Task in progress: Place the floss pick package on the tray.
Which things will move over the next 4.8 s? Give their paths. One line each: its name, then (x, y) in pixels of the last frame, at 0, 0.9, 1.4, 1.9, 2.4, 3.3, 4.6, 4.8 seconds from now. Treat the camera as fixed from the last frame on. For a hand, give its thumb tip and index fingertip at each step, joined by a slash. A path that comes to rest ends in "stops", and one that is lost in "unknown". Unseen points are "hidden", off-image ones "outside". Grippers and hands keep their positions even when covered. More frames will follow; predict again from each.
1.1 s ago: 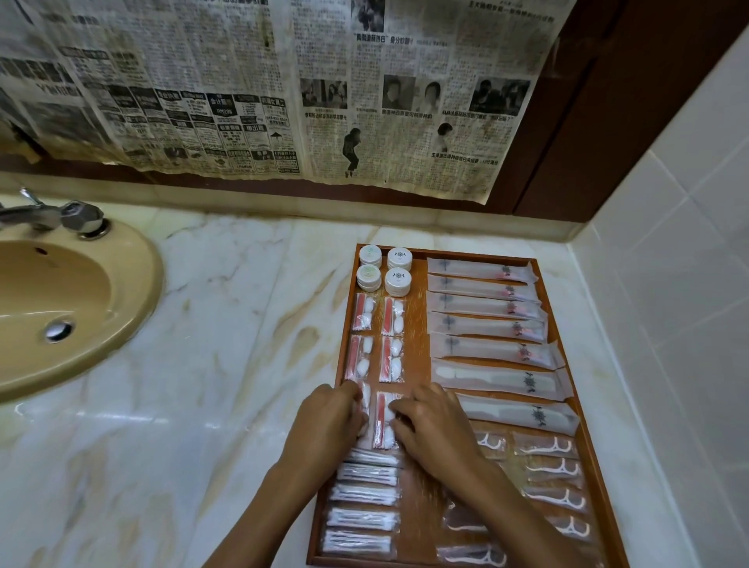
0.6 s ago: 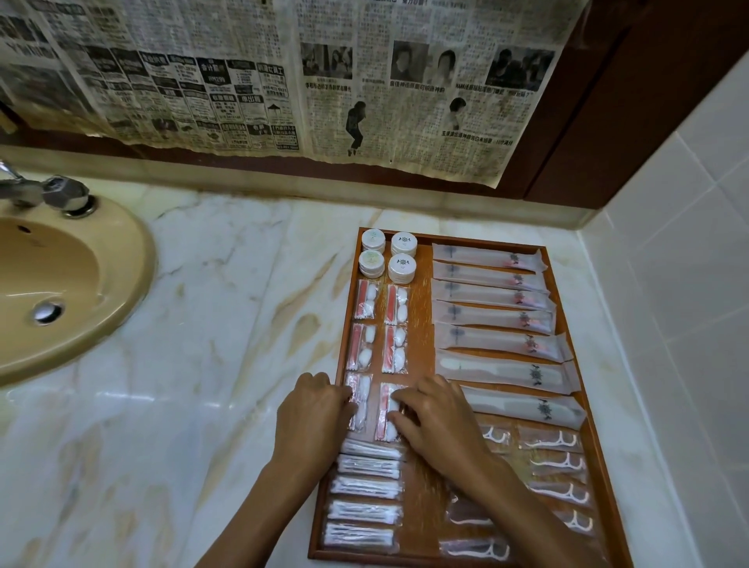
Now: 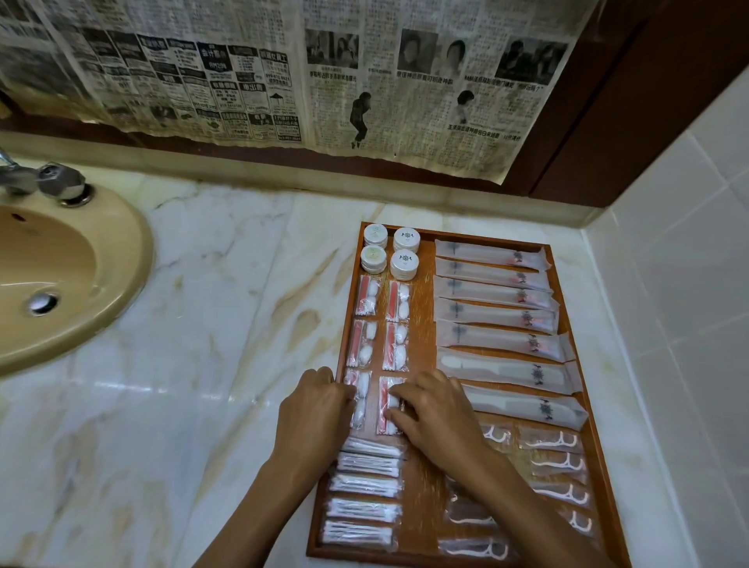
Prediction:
left hand: (356, 403)/(349, 408) (355, 441)/(352, 440) (351, 455)/(346, 454) (346, 479)/(338, 481) (343, 498)/(332, 504) (337, 532)/(326, 535) (344, 503)/(329, 509) (342, 499)/(329, 507)
right hand: (384, 404)/(384, 387) (391, 444)/(392, 442) (392, 448)/(393, 448) (391, 466)/(394, 471) (389, 487)/(392, 493) (381, 514)/(393, 522) (375, 528)/(394, 546) (380, 528)/(399, 547)

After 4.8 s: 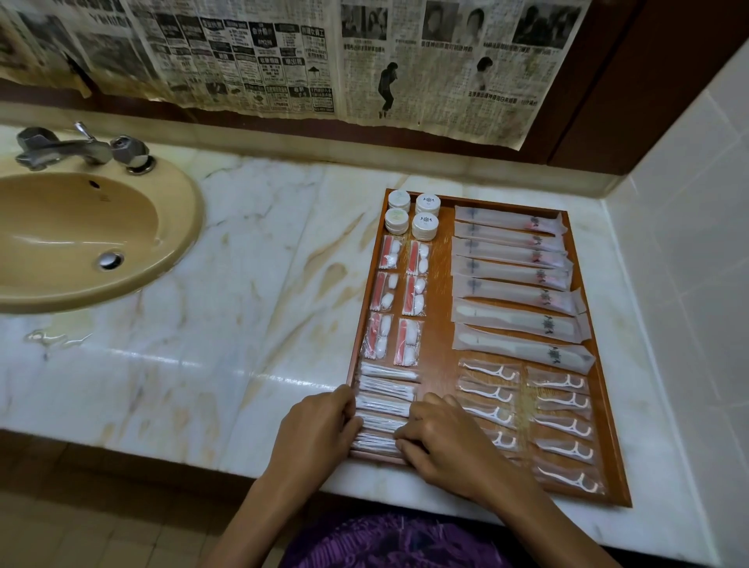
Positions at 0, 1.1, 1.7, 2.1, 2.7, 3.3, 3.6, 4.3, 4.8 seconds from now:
left hand: (363, 410)/(352, 413) (367, 340)/(351, 355) (391, 228)/(381, 208) (393, 222)/(387, 209) (392, 215)/(389, 211) (392, 214)/(389, 213) (391, 215)/(389, 215) (389, 192)/(392, 186) (417, 198)/(419, 188)
right hand: (395, 434)/(411, 452) (406, 368)/(401, 353) (422, 215)/(422, 206) (396, 220)/(405, 209) (405, 223)/(406, 215) (393, 224)/(406, 213) (390, 221)/(408, 211) (418, 188)/(413, 183) (445, 200)/(436, 191)

